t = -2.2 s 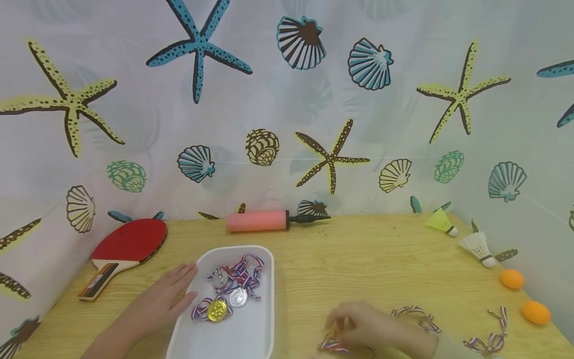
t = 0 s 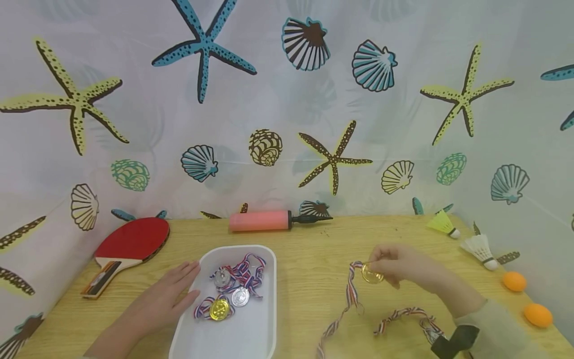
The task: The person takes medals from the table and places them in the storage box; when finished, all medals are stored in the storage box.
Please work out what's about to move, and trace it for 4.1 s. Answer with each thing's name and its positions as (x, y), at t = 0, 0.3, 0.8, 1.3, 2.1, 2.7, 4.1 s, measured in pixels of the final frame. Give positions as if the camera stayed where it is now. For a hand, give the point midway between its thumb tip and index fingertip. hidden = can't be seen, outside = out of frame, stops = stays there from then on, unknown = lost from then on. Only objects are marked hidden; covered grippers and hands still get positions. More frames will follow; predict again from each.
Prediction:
gold medal with striped ribbon: (372, 272) (375, 253) (376, 220) (364, 205) (336, 174) (253, 201) (183, 263)
right hand: (347, 260) (354, 244) (357, 216) (348, 200) (319, 172) (248, 194) (185, 247)

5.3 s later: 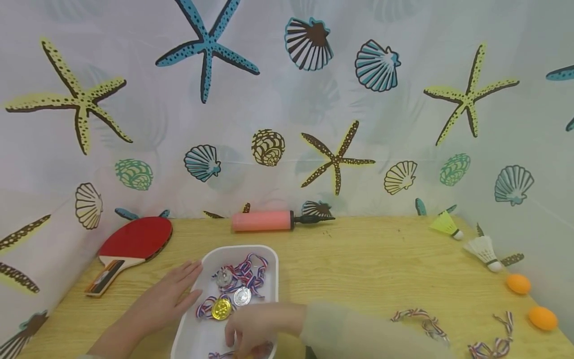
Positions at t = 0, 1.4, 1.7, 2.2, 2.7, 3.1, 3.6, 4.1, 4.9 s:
gold medal with striped ribbon: (235, 354) (207, 352) stops
silver medal with striped ribbon: (439, 337) (439, 337) (439, 337) (439, 337) (439, 337) (439, 337) (439, 337) (434, 338) (437, 310)
right hand: (226, 336) (207, 329) (208, 332) (228, 292) (315, 258) (378, 279) (409, 315) (406, 320) (405, 290)

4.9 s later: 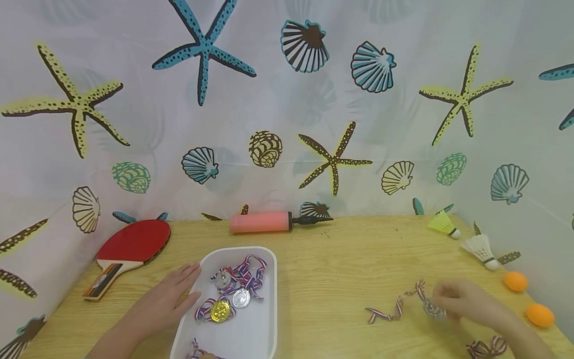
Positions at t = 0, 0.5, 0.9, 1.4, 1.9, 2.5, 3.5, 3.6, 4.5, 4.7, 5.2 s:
silver medal with striped ribbon: (434, 309) (422, 272) (408, 250) (387, 225) (364, 219) (331, 220) (253, 289) (244, 302) (237, 346) (239, 348) (240, 350)
right hand: (403, 289) (392, 254) (382, 238) (367, 219) (346, 212) (315, 211) (241, 271) (235, 281) (223, 325) (226, 327) (230, 327)

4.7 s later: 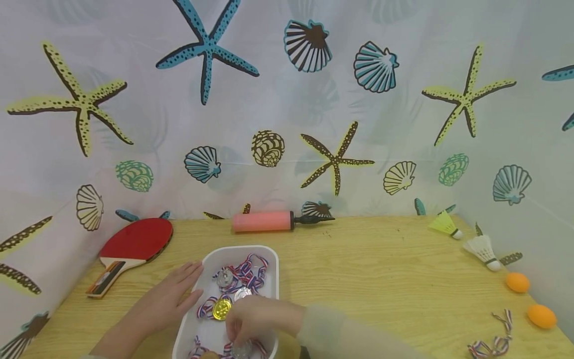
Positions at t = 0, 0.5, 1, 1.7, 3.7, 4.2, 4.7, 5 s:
silver medal with striped ribbon: (492, 350) (492, 350) (492, 350) hidden hidden hidden (485, 320) (469, 276)
right hand: (228, 325) (232, 325) (235, 300) (361, 265) unknown

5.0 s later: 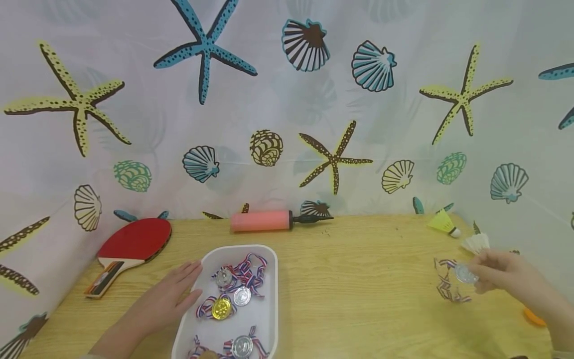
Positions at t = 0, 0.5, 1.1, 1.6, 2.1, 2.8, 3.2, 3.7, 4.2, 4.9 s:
silver medal with striped ribbon: (466, 274) (435, 239) (394, 228) (369, 214) (330, 209) (263, 232) (250, 260) (247, 289) (242, 301) (240, 312)
right hand: (435, 258) (410, 229) (373, 221) (347, 208) (313, 201) (253, 220) (240, 246) (235, 272) (232, 283) (231, 292)

